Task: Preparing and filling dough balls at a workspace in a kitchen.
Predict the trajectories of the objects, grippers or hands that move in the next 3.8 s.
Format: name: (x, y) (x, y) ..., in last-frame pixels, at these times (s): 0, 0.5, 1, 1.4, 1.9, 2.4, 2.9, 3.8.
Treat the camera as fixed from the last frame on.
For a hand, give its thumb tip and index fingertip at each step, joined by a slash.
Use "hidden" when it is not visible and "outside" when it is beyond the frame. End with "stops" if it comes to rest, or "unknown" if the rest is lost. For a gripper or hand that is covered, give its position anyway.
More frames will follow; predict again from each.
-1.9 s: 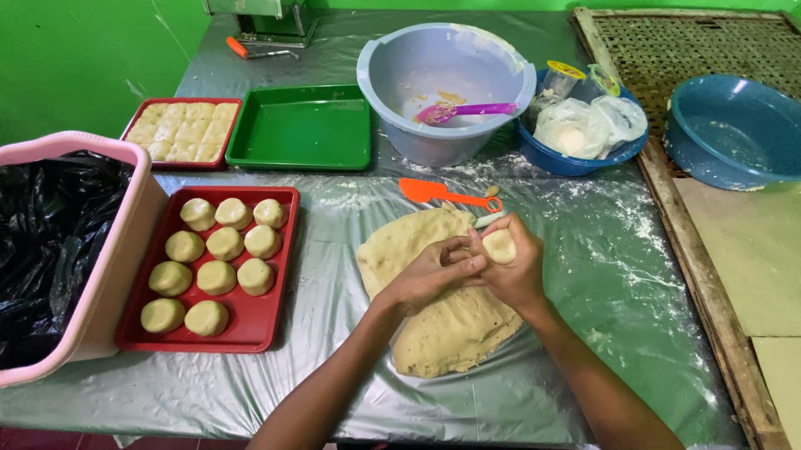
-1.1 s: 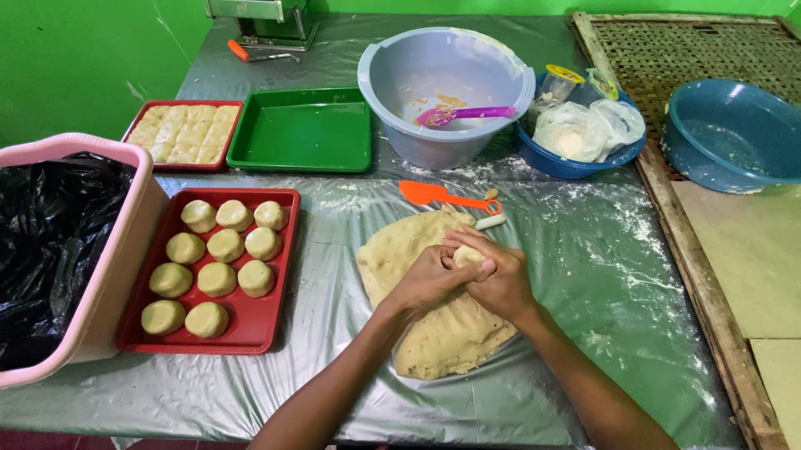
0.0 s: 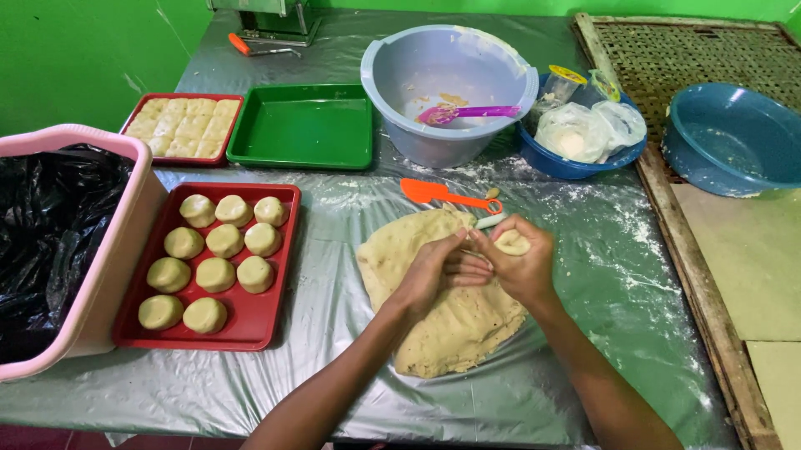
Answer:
small pale dough ball: (512, 244) (454, 261) (476, 259) (494, 257) (516, 255) (479, 261) (443, 267) (460, 266)
left hand: (460, 228)/(481, 249) (455, 218)/(465, 215) (459, 216)/(446, 262) (427, 208)/(478, 237) (423, 212)/(465, 221) (479, 232)/(484, 234) (430, 210)/(450, 234) (472, 211)/(490, 230)
right hand: (470, 235)/(486, 241) (451, 272)/(437, 236) (485, 244)/(471, 202) (435, 272)/(440, 235) (492, 224)/(484, 269) (460, 243)/(448, 227) (428, 286)/(428, 235) (473, 236)/(442, 227)

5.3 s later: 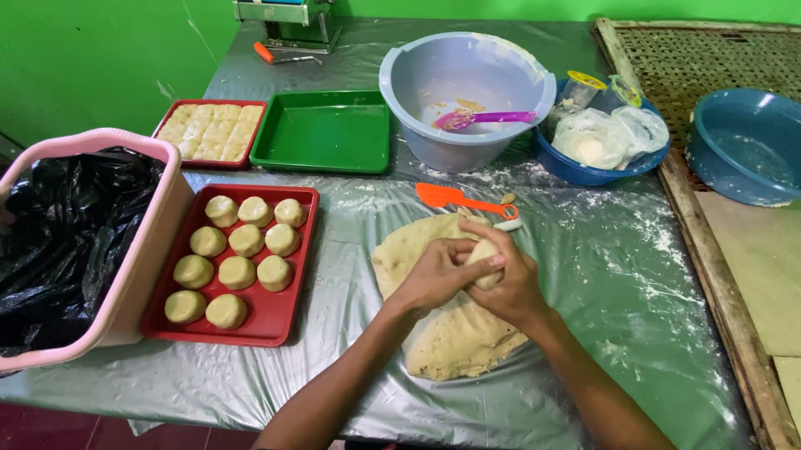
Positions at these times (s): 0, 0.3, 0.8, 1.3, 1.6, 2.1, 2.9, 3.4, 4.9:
small pale dough ball: (484, 261) (484, 263) (486, 260) (501, 258) (489, 249) (495, 257) (474, 250) (495, 261) (505, 254)
left hand: (494, 265)/(491, 262) (497, 269)/(489, 271) (500, 268)/(492, 270) (498, 263)/(481, 273) (504, 256)/(497, 257) (498, 268)/(481, 278) (484, 256)/(483, 244) (510, 276)/(496, 276) (482, 245)/(492, 254)
right hand: (462, 260)/(463, 226) (461, 254)/(465, 242) (460, 257)/(464, 247) (469, 254)/(477, 249) (466, 265)/(480, 235) (457, 252)/(462, 241) (458, 273)/(471, 237) (461, 263)/(467, 248) (462, 263)/(479, 239)

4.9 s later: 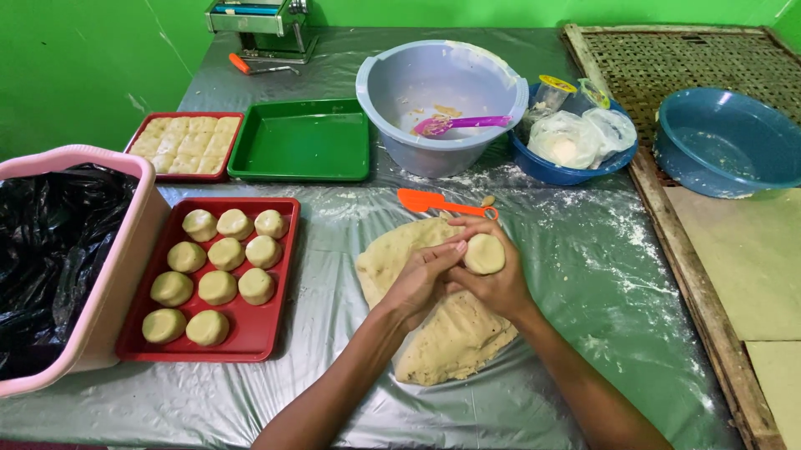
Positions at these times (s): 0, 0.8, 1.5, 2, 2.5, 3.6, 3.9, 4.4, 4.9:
small pale dough ball: (484, 254) (455, 239) (461, 255) (458, 251) (455, 250) (462, 262) (465, 268) (461, 254) (458, 254)
left hand: (462, 247)/(473, 254) (471, 257)/(459, 219) (471, 267)/(463, 242) (469, 255)/(465, 241) (469, 264)/(465, 243) (469, 265)/(470, 256) (464, 272)/(468, 263) (463, 259)/(465, 247) (466, 267)/(465, 252)
right hand: (443, 265)/(458, 240) (452, 260)/(455, 217) (454, 253)/(448, 234) (453, 247)/(448, 224) (445, 271)/(453, 235) (440, 282)/(451, 234) (443, 288)/(445, 246) (444, 272)/(448, 233) (449, 263)/(448, 231)

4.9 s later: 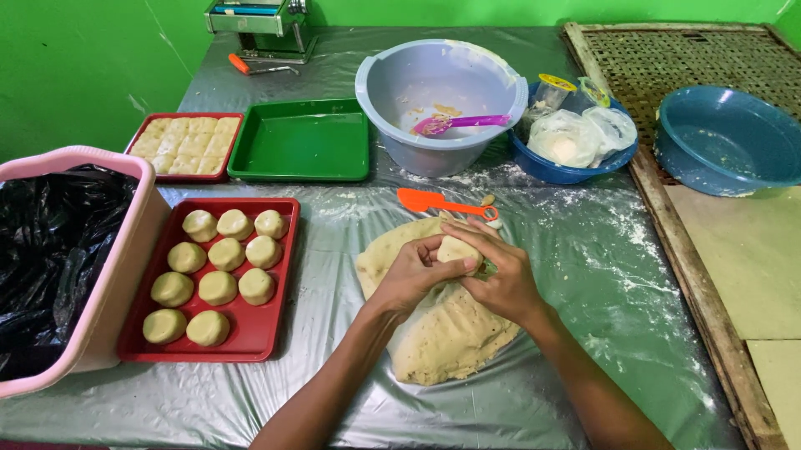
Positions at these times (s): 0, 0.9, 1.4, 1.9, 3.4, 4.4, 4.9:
small pale dough ball: (458, 254) (459, 247) (447, 242) (464, 248) (460, 255) (462, 241) (457, 249)
left hand: (465, 266)/(464, 251) (461, 247)/(464, 238) (453, 237)/(458, 241) (465, 248)/(465, 244) (459, 246)/(457, 236) (451, 229)/(466, 238) (457, 240)/(459, 234)
right hand: (449, 262)/(447, 231) (452, 256)/(455, 228) (435, 262)/(460, 217) (448, 260)/(458, 221) (443, 262)/(451, 231) (446, 261)/(477, 227) (439, 268)/(454, 226)

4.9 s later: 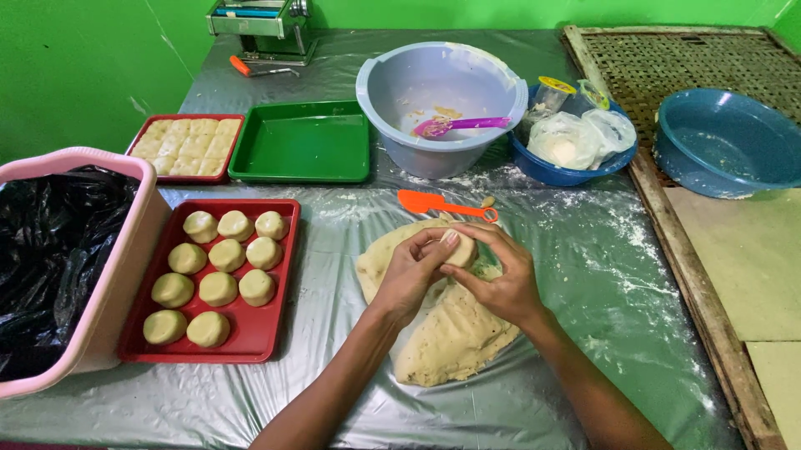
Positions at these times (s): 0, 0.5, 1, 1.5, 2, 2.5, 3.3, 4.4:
left hand: (458, 240)/(460, 234) (462, 251)/(445, 227) (469, 257)/(448, 227) (465, 251)/(442, 222) (470, 264)/(446, 225) (469, 257)/(443, 221) (468, 258)/(447, 219) (474, 270)/(451, 222)

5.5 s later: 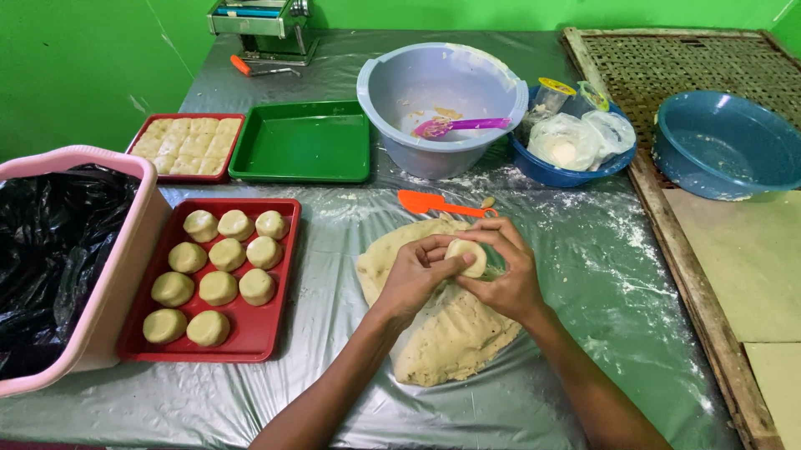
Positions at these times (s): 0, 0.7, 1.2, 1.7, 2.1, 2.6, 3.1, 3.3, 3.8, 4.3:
small pale dough ball: (466, 257) (464, 262) (460, 257) (460, 247) (459, 247) (454, 248) (453, 249) (459, 239) stops
left hand: (466, 259)/(464, 245) (481, 278)/(472, 251) (467, 259)/(462, 246) (473, 267)/(450, 235) (468, 264)/(448, 239) (473, 257)/(450, 237) (468, 271)/(437, 218) (471, 256)/(454, 222) (453, 238)/(451, 221) (453, 238)/(447, 229)
right hand: (448, 270)/(457, 235) (449, 269)/(452, 241) (451, 268)/(450, 238) (461, 257)/(456, 229) (466, 260)/(464, 219) (453, 264)/(448, 230) (464, 249)/(463, 224) (472, 240)/(474, 215) (472, 240)/(472, 218) (442, 270)/(453, 222)

